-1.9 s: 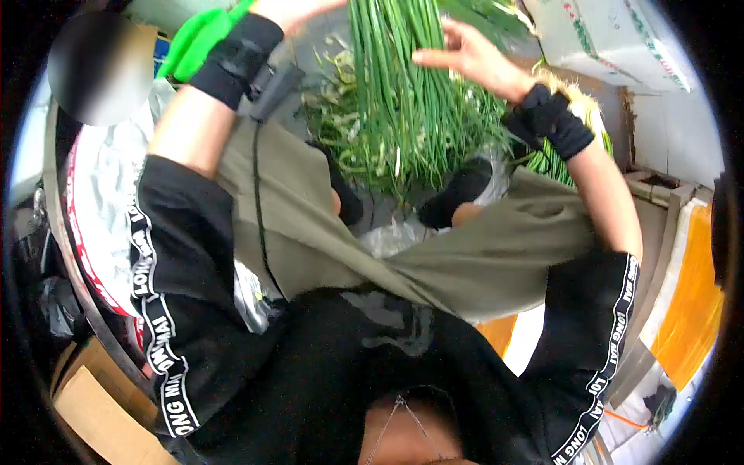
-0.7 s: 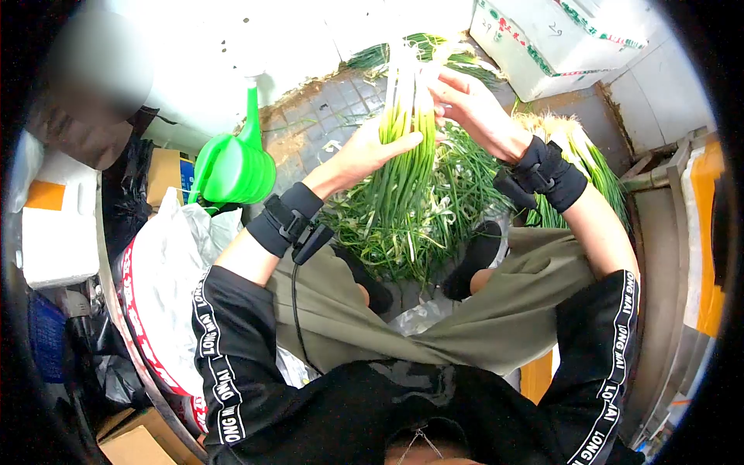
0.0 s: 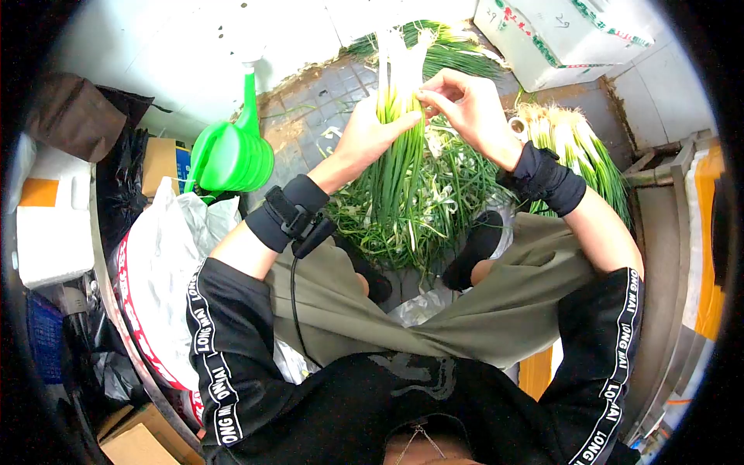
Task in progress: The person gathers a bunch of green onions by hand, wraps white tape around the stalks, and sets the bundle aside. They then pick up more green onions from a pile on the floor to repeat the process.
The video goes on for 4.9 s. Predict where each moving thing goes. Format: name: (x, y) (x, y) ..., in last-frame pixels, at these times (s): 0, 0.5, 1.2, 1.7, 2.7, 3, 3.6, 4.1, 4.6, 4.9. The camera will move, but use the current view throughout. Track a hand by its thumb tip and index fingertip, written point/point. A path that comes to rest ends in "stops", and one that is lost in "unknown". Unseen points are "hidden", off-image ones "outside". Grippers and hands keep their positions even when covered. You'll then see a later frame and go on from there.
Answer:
bunch of green onions: (400, 128) (395, 128) (398, 123) (406, 120) (427, 138) (427, 130) (416, 120) (412, 115) (371, 107) (382, 118)
left hand: (421, 111)/(417, 99) (405, 106)/(416, 100) (414, 115)/(419, 99) (419, 119)/(422, 100) (433, 162)/(443, 120) (451, 144)/(439, 103) (430, 139)/(424, 122) (427, 141)/(423, 131) (390, 120)/(382, 110) (375, 127)/(380, 102)
right hand: (422, 92)/(425, 90) (448, 125)/(452, 119) (416, 81)/(417, 78) (416, 81)/(413, 66) (420, 73)/(415, 80) (426, 61)/(424, 61) (452, 32)/(451, 39) (466, 36)/(466, 43) (449, 73)/(436, 88) (429, 70)/(419, 80)

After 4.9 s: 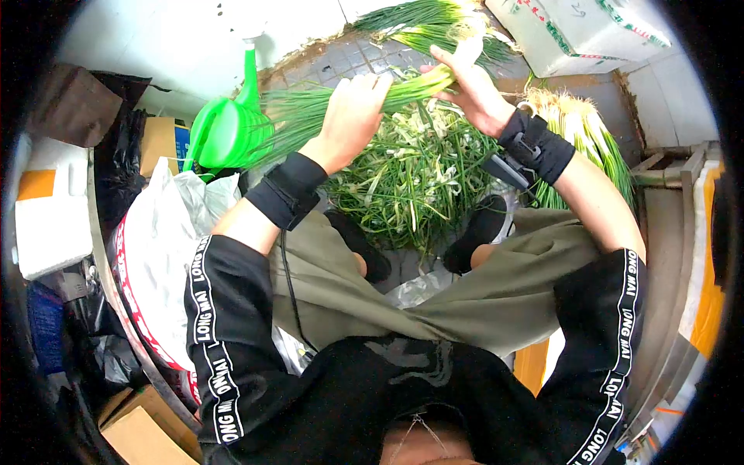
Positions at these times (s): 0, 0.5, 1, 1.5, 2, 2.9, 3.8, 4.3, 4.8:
bunch of green onions: (389, 95) (379, 98) (395, 98) (358, 104) (369, 101) (370, 83) (392, 85) (396, 89) (395, 93)
roll of white tape: (525, 109) (525, 109) (525, 109) (525, 109) (524, 108) (437, 70) (462, 63) (465, 66) (441, 65)
left hand: (381, 104)/(388, 78) (374, 98)/(388, 75) (393, 114)/(392, 81) (369, 123)/(363, 117) (382, 121)/(374, 114) (382, 81)/(391, 82) (394, 79)/(418, 85) (382, 61)/(416, 80) (409, 106)/(402, 67)
right hand: (440, 49)/(429, 59) (451, 60)/(442, 62) (438, 59)/(428, 69) (523, 114)/(521, 102) (525, 118)/(525, 108) (432, 40)/(415, 40) (441, 29)/(420, 25) (444, 27)/(419, 26) (415, 46)/(414, 12)

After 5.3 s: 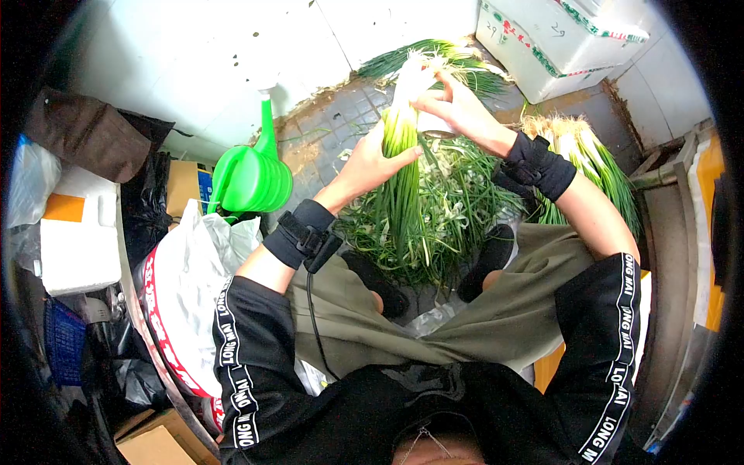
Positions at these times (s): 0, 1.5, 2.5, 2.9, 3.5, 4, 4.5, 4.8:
bunch of green onions: (401, 142) (410, 143) (406, 143) (404, 141) (387, 134) (383, 138) (386, 139) (394, 141)
roll of white tape: (434, 120) (444, 119) (452, 117) (459, 112) (436, 144) (439, 154) (450, 155) (434, 161)
left hand: (421, 148)/(402, 109) (394, 128)/(397, 126) (427, 155)/(417, 121) (421, 161)/(415, 129) (409, 140)/(404, 139) (404, 146)/(404, 140) (407, 149)/(405, 132) (412, 158)/(414, 147)
right hand: (416, 100)/(427, 68) (424, 94)/(419, 90) (441, 79)/(429, 79) (450, 76)/(441, 78) (433, 99)/(425, 114) (423, 121)/(417, 127) (431, 136)/(423, 139) (415, 140)/(407, 141)

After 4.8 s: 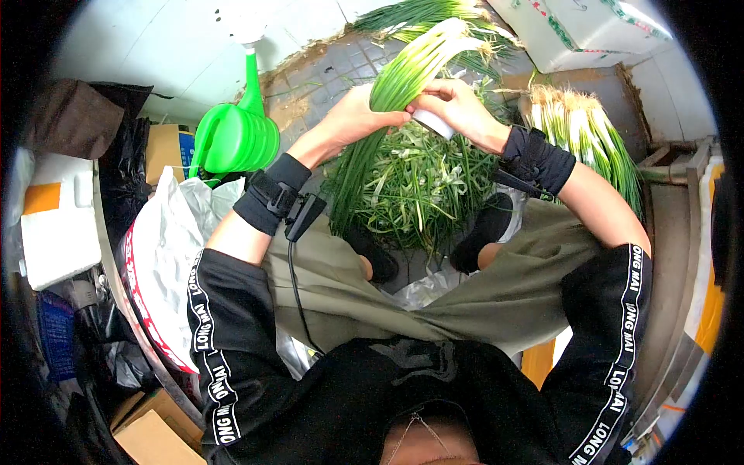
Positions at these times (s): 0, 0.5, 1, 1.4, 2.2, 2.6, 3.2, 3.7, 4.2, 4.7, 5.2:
bunch of green onions: (388, 95) (385, 94) (377, 92) (374, 94) (404, 129) (386, 164) (359, 107) (353, 103) (362, 124) (380, 144) (367, 108)
roll of white tape: (434, 121) (437, 119) (431, 121) (431, 126) (411, 94) (407, 107) (402, 119) (396, 111) (391, 98) (381, 95) (401, 121)
left hand: (409, 115)/(411, 103) (405, 110)/(407, 95) (391, 102)/(387, 84) (388, 103)/(382, 87) (402, 142)/(400, 120) (385, 178)/(397, 146) (380, 133)/(385, 95) (356, 106)/(345, 93) (372, 126)/(370, 104) (376, 147)/(382, 127) (380, 124)/(377, 101)
right hand: (413, 96)/(403, 96) (412, 91)/(429, 88) (410, 115)/(422, 115) (413, 115)/(430, 129) (407, 88)/(405, 96) (452, 131)/(407, 108) (380, 125)/(377, 107) (392, 130)/(398, 120) (384, 107)/(376, 86) (403, 80)/(370, 89) (403, 135)/(388, 120)

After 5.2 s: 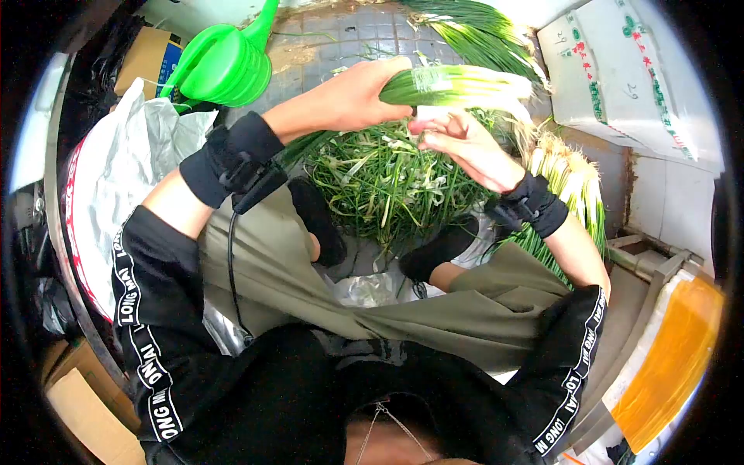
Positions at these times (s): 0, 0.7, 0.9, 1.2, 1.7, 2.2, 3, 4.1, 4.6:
bunch of green onions: (401, 88) (382, 105) (387, 112) (407, 134) (401, 83) (398, 110) (407, 82) (381, 88) (404, 120)
roll of white tape: (431, 117) (435, 104) (427, 84) (462, 79) (433, 119) (437, 81) (443, 111) (443, 90) (449, 84)
left hand: (409, 111)/(414, 85) (387, 113)/(397, 91) (387, 128)/(402, 102) (395, 139)/(421, 115) (399, 93)/(396, 68) (395, 118)/(417, 94) (415, 105)/(423, 72) (380, 93)/(384, 71) (397, 133)/(423, 107)
right hand: (428, 134)/(416, 110) (419, 89)/(423, 72) (433, 53)/(403, 60) (497, 100)/(450, 66) (419, 124)/(415, 113) (448, 74)/(430, 67) (432, 125)/(429, 100) (439, 85)/(440, 70) (479, 100)/(436, 74)

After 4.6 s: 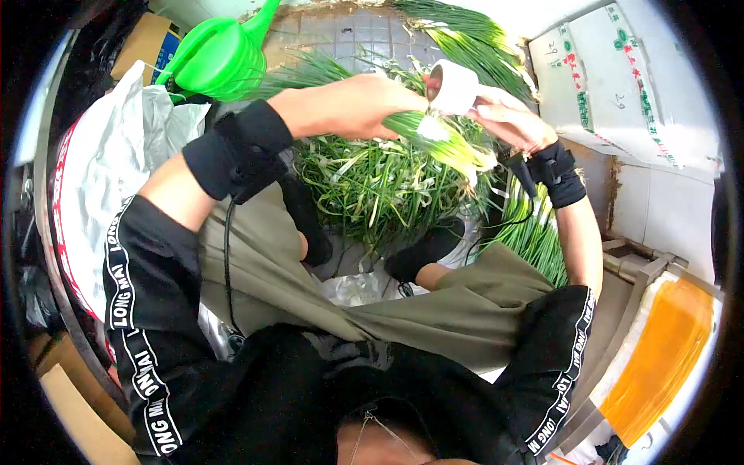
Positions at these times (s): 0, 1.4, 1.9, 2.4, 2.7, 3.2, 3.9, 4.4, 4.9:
bunch of green onions: (403, 121) (417, 82) (403, 84) (377, 52) (394, 57) (395, 71) (389, 83) (391, 82) (408, 97)
roll of white tape: (451, 88) (451, 97) (442, 109) (460, 135) (483, 117) (466, 112) (461, 125) (456, 119) (452, 117)
left hand: (396, 134)/(422, 109) (443, 81)/(449, 70) (455, 78)/(425, 62) (414, 49)/(385, 37) (421, 64)/(415, 51) (434, 86)/(434, 65) (438, 86)/(437, 77) (431, 78)/(439, 66) (443, 106)/(452, 87)
right hand: (480, 106)/(438, 79) (438, 95)/(447, 99) (418, 107)/(444, 98) (450, 134)/(458, 128) (470, 114)/(470, 97) (464, 123)/(460, 90) (458, 127)/(458, 116) (452, 116)/(453, 107) (456, 111)/(452, 89)

